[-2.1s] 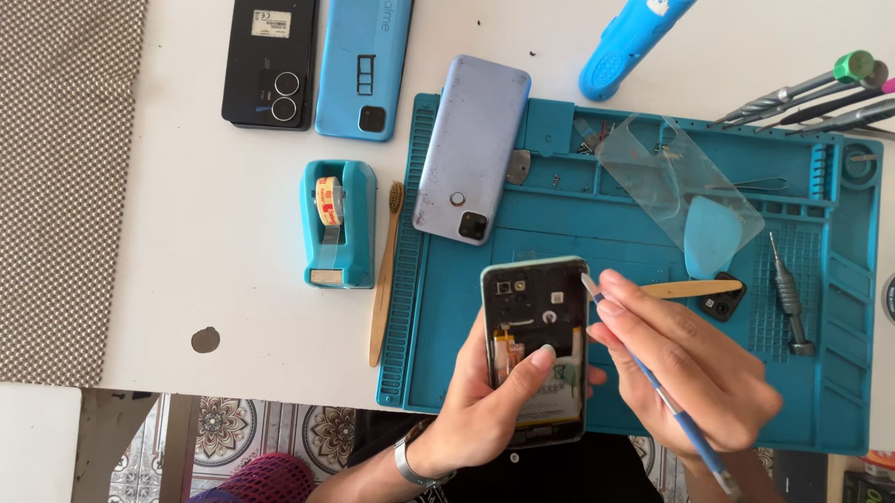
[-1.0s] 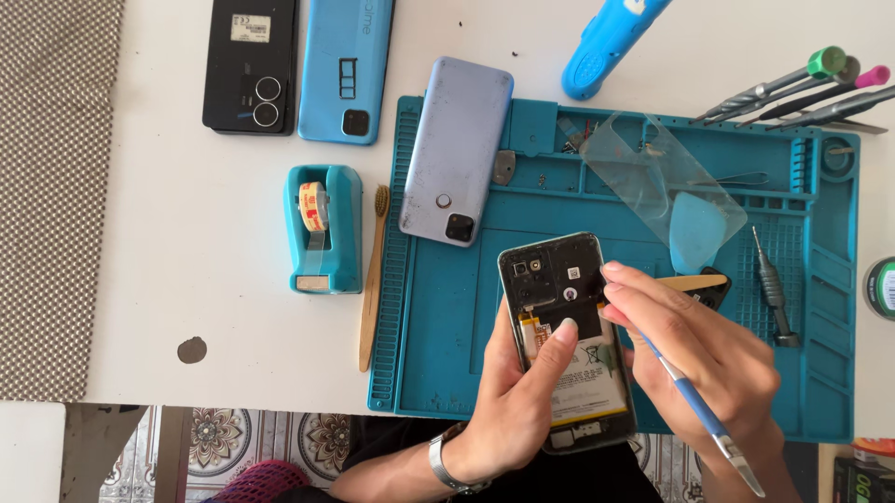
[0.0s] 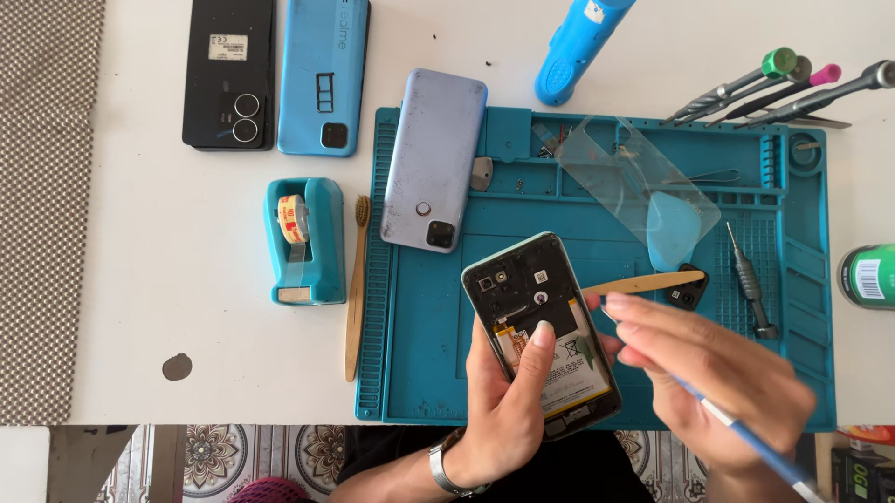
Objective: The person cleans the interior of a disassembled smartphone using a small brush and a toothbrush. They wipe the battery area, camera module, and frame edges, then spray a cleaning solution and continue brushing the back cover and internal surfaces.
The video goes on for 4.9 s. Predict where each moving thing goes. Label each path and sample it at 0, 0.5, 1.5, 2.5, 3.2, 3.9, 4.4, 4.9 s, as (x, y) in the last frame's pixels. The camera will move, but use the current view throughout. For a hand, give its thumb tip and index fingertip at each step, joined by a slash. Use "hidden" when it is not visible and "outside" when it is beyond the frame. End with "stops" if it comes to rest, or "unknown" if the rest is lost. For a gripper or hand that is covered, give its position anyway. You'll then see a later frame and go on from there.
disassembled smartphone with mint-green frame: (541, 335) (556, 343) (531, 338) (500, 324) (597, 283) (493, 336) (490, 343) (474, 336)
thin blue-handled scraping tool: (713, 409) (690, 374) (657, 437) (697, 438) (793, 391) (659, 453) (668, 429) (676, 420)
left hand: (544, 329)/(546, 289) (565, 341)/(566, 300) (533, 335)/(532, 295) (494, 332)/(505, 282) (541, 354)/(492, 261) (505, 350)/(497, 275) (538, 350)/(480, 271) (518, 338)/(458, 271)
right hand: (646, 330)/(632, 313) (615, 285)/(614, 271) (608, 356)/(600, 343) (638, 405)/(642, 391) (678, 341)/(720, 381) (607, 465)/(631, 434) (612, 408)/(610, 366) (602, 382)/(603, 352)

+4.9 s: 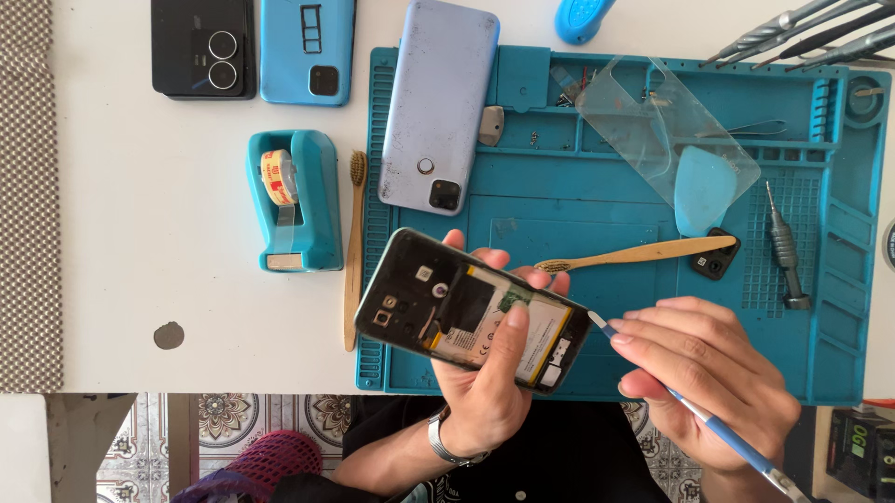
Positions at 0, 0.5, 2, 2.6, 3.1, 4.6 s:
disassembled smartphone with mint-green frame: (473, 310) (462, 331) (459, 337) (455, 342) (457, 340) (436, 368)
thin blue-handled scraping tool: (696, 411) (659, 452) (694, 424) (643, 435) (661, 448) (644, 438)
left hand: (521, 313)/(457, 237) (515, 321)/(429, 260) (516, 326)/(419, 264) (513, 328)/(414, 267) (514, 329)/(415, 267) (458, 381)/(375, 305)
right hand: (614, 366)/(617, 332) (585, 400)/(595, 371) (617, 367)/(626, 331) (580, 376)/(592, 349) (598, 397)/(602, 369) (575, 370)/(589, 363)

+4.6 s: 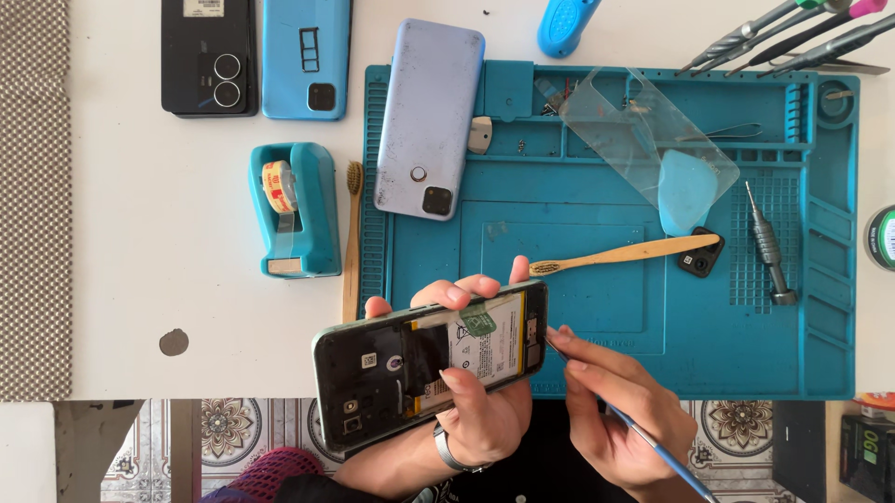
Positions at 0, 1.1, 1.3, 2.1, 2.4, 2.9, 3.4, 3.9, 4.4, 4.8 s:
disassembled smartphone with mint-green frame: (434, 363) (448, 368) (446, 360) (445, 343) (443, 343) (444, 345) (449, 342) (450, 339) (467, 321) (481, 316)
thin blue-handled scraping tool: (638, 430) (665, 426) (664, 420) (655, 408) (653, 403) (647, 397) (650, 384) (632, 399) (587, 429) (551, 442)
left hand: (454, 374)/(376, 306) (342, 475)/(391, 327) (347, 427)/(412, 312) (347, 399)/(428, 295) (347, 397)/(423, 293) (349, 402)/(428, 294) (350, 400)/(432, 293) (355, 390)/(438, 287) (373, 364)/(470, 270) (389, 363)/(495, 264)
right hand: (570, 367)/(583, 359) (583, 385)/(588, 382) (573, 388)/(579, 383) (570, 381)/(573, 377) (575, 378)/(579, 377) (569, 378)/(572, 374) (574, 379)/(574, 375) (556, 386)/(559, 379) (499, 395)/(508, 386) (480, 397)/(477, 379)

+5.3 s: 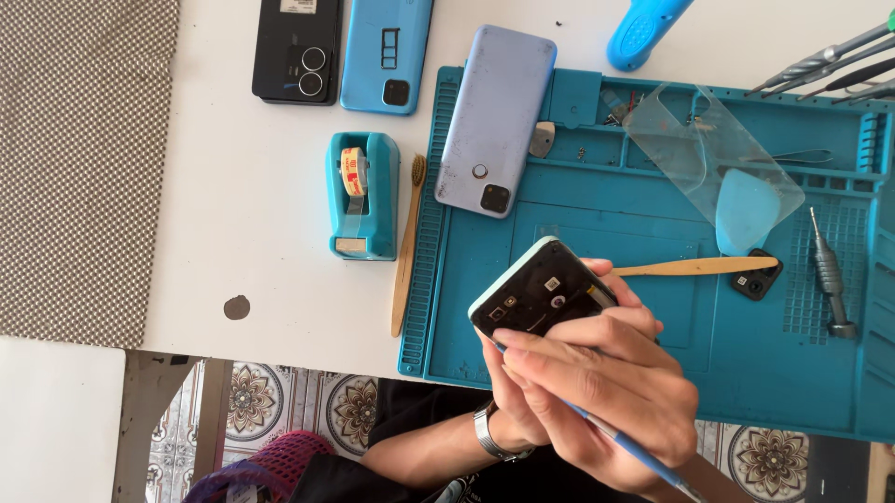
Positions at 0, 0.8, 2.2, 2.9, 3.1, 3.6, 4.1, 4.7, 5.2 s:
disassembled smartphone with mint-green frame: (562, 319) (561, 327) (564, 312) (566, 313) (568, 313) (560, 316) (425, 328) (440, 267) (418, 263)
thin blue-handled scraping tool: (601, 426) (640, 401) (610, 410) (622, 396) (616, 403) (725, 417) (648, 303) (675, 281) (663, 306)
bamboo toothbrush: (680, 267) (680, 267) (680, 267) (680, 267) (680, 267) (680, 267) (673, 275) (746, 194) (746, 194)
left hand: (477, 337)/(602, 277) (481, 322)/(603, 284) (471, 304)/(615, 275) (478, 305)/(599, 276) (480, 308)/(602, 283) (468, 300)/(600, 255) (322, 349)/(420, 268) (418, 283)/(416, 243) (399, 286)/(402, 251)
right hand: (523, 368)/(520, 350) (587, 323)/(601, 308) (525, 350)/(528, 331) (529, 342)/(534, 327) (539, 341)/(535, 326) (638, 356)/(644, 347) (637, 296)/(654, 293) (643, 269)/(694, 270) (646, 313)/(639, 308)

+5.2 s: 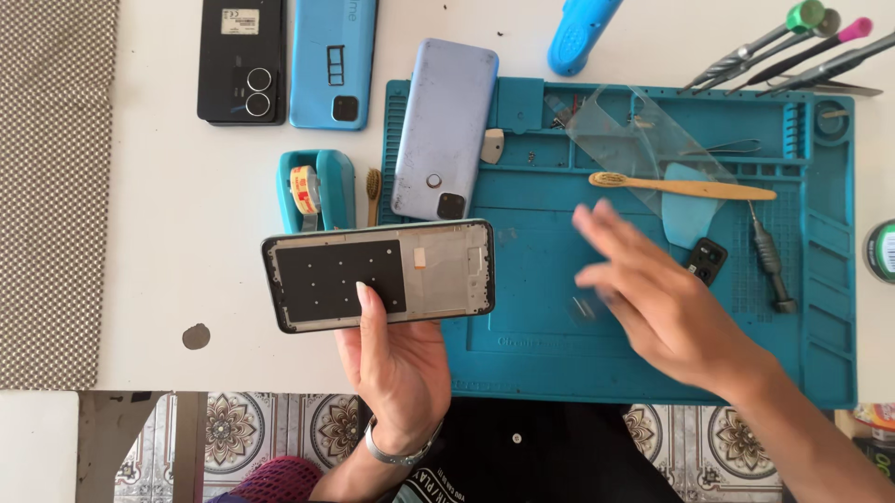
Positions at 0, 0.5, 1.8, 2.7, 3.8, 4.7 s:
disassembled smartphone with mint-green frame: (379, 275) (394, 275) (376, 274) (363, 278) (387, 305) (458, 305)
thin blue-handled scraping tool: (615, 296) (701, 197) (613, 354) (612, 365) (645, 383) (535, 459)
bamboo toothbrush: (682, 187) (681, 191) (613, 327) (619, 341) (633, 351) (649, 258)
left hand: (362, 299)/(363, 265) (366, 296)/(368, 257) (344, 291)/(357, 261) (314, 300)/(335, 250) (312, 312)/(359, 268) (356, 313)/(452, 218)
right hand: (602, 304)/(594, 301) (702, 211)/(702, 171) (652, 326)/(596, 296) (639, 384)/(598, 326) (656, 380)/(610, 328) (523, 371)/(519, 348)

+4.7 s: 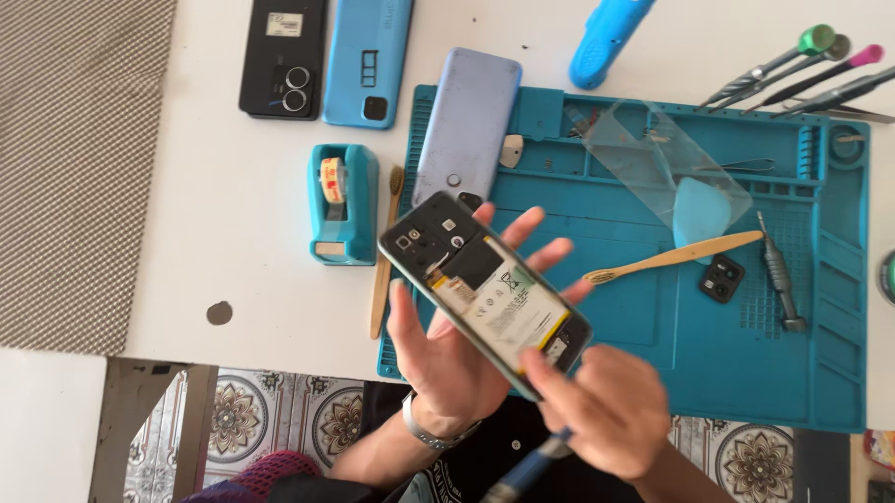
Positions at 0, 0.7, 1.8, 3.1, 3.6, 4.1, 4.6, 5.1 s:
disassembled smartphone with mint-green frame: (484, 295) (535, 280) (488, 331) (521, 330) (525, 334) (570, 302) (574, 314) (580, 336)
thin blue-handled scraping tool: (548, 451) (681, 369) (551, 485) (540, 448) (520, 408) (690, 311) (687, 313) (725, 362)
left hand: (390, 291)/(485, 212) (534, 295)/(499, 243) (403, 317)/(550, 242) (451, 288)/(590, 271) (486, 323)/(580, 265) (514, 302)/(520, 247) (497, 306)/(536, 257) (483, 301)/(584, 265)
right hand: (542, 367)/(540, 341) (620, 348)/(608, 339) (510, 432)/(515, 402) (486, 475)/(528, 359) (480, 458)/(534, 332) (651, 332)/(623, 301) (659, 334)/(621, 306) (686, 380)/(641, 341)

